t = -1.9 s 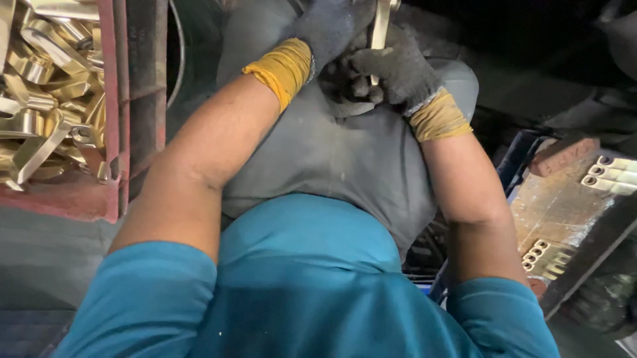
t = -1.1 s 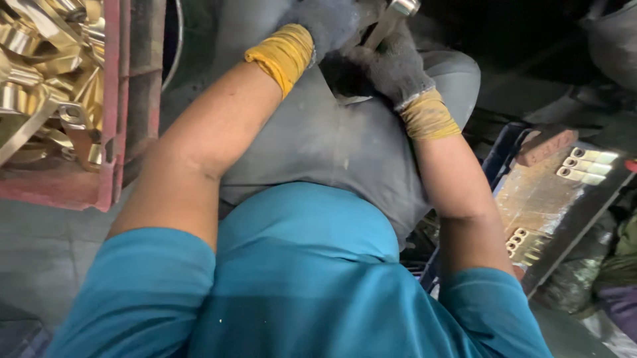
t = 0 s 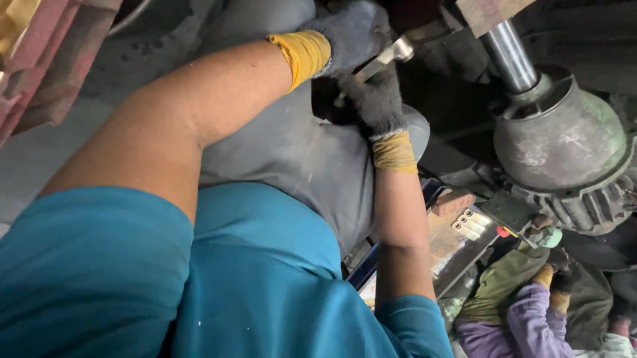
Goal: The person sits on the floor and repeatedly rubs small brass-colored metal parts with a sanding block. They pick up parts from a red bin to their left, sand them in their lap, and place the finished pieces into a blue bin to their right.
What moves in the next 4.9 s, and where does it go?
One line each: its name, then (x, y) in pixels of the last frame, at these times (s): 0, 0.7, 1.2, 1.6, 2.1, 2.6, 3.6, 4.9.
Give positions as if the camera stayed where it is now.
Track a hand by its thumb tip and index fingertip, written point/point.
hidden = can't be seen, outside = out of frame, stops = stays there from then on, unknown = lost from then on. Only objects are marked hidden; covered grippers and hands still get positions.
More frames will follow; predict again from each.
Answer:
brass lever handle: (380, 62) (372, 71) (381, 69) (386, 105) (401, 173) (394, 171) (358, 69) (380, 83)
left hand: (393, 42)/(388, 38) (370, 66)/(390, 58) (358, 67)/(367, 53) (379, 94)/(382, 73) (370, 141)/(404, 129) (374, 157)/(395, 141) (342, 76)/(340, 67) (356, 91)/(356, 68)
right hand: (342, 77)/(352, 58) (350, 85)/(342, 66) (397, 62)/(374, 49) (371, 116)/(363, 99) (397, 154)/(438, 141) (397, 163)/(437, 153) (351, 78)/(362, 78) (364, 96)/(378, 91)

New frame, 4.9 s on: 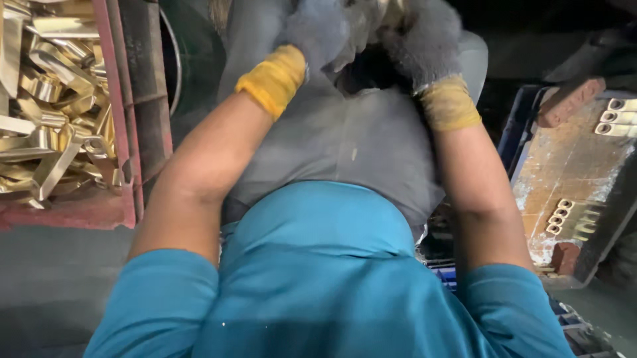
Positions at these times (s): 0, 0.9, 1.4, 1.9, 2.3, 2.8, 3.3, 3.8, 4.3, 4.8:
brass lever handle: (392, 12) (399, 39) (371, 10) (371, 5) (364, 16) (390, 26) (470, 89) (455, 123) (345, 23) (332, 8)
reddish-brown polishing block: (570, 101) (570, 101) (570, 101) (570, 101) (570, 101) (570, 101) (570, 101) (570, 101) (587, 92) (382, 41)
left hand: (367, 39)/(354, 17) (384, 73)/(381, 18) (351, 16)/outside (352, 20)/outside (350, 25)/(341, 0) (343, 24)/outside (279, 54)/(264, 12) (411, 109)/(420, 94) (331, 3)/(319, 7) (321, 18)/(308, 15)
right hand: (386, 36)/(399, 20) (382, 48)/(406, 22) (345, 35)/(344, 14) (347, 53)/(352, 39) (343, 43)/(333, 47) (375, 24)/(377, 8) (430, 84)/(476, 72) (415, 119)/(435, 91) (568, 87)/(604, 79) (366, 26)/(366, 40)

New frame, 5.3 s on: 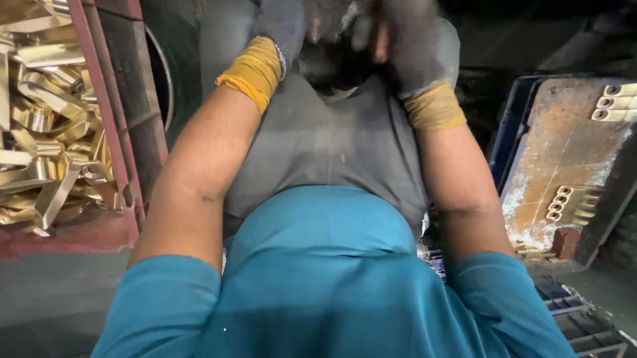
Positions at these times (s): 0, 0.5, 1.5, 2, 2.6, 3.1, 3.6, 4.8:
reddish-brown polishing block: (382, 35) (579, 81) (563, 101) stops
left hand: (305, 20)/(296, 16) (274, 24)/(267, 19) (270, 29)/(265, 18) (286, 25)/(281, 13) (283, 25)/(276, 9) outside (331, 4)/(348, 4) unknown
right hand: (394, 3)/(389, 22) (552, 78)/(620, 75) (328, 10)/outside (331, 3)/outside outside/(329, 2) outside outside unknown

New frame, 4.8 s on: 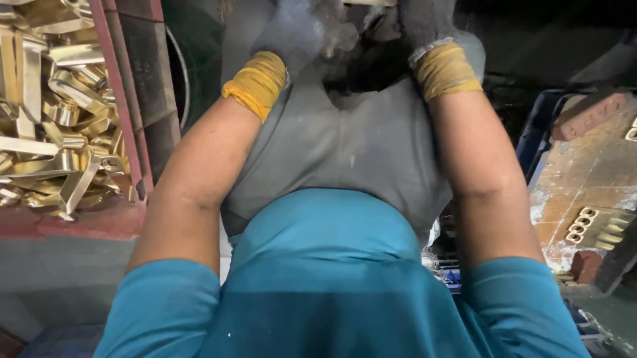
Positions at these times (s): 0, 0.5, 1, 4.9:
brass lever handle: hidden outside (388, 2) (368, 16)

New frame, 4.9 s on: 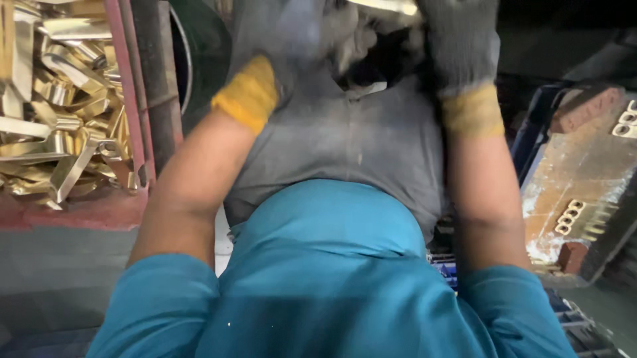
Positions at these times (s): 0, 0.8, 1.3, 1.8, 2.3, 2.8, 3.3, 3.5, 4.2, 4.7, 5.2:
brass lever handle: (383, 5) (433, 71) (421, 63) (375, 5) outside outside outside outside outside (367, 14) outside
left hand: (353, 16)/(352, 3) (382, 109)/(384, 55) (360, 71)/(368, 34) (333, 15)/(336, 4) (356, 18)/(356, 11) outside outside outside outside outside outside
right hand: outside (511, 51)/(559, 28) (441, 70)/(462, 22) (355, 39)/(348, 26) (367, 25)/(361, 27) (378, 13)/(368, 19) (370, 12)/(359, 15) outside (333, 48)/(333, 40) (339, 72)/(339, 42) (376, 20)/(366, 39)

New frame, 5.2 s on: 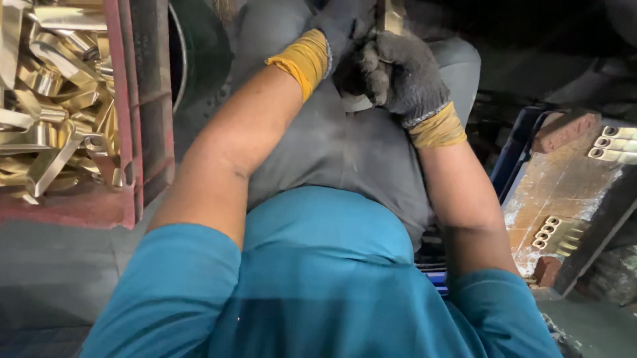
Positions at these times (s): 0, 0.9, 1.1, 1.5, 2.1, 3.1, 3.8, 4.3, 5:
brass lever handle: (392, 19) (390, 5) (384, 7) (394, 6) (396, 16) (393, 60) (445, 108) (386, 23) (384, 11)
left hand: (373, 5)/(381, 12) (370, 5)/(380, 9) (366, 6)/(375, 9) (374, 5)/(384, 7) (375, 1)/(390, 1) (288, 34)/(275, 10) (319, 43)/(317, 22) (382, 25)/(380, 18) (375, 11)/(376, 12)
right hand: (384, 40)/(373, 57) (393, 23)/(385, 41) (382, 17)/(381, 33) (394, 26)/(392, 30) (395, 18)/(396, 25) (367, 134)/(363, 92) (394, 202)/(384, 136) (373, 38)/(368, 45) (359, 63)/(362, 43)

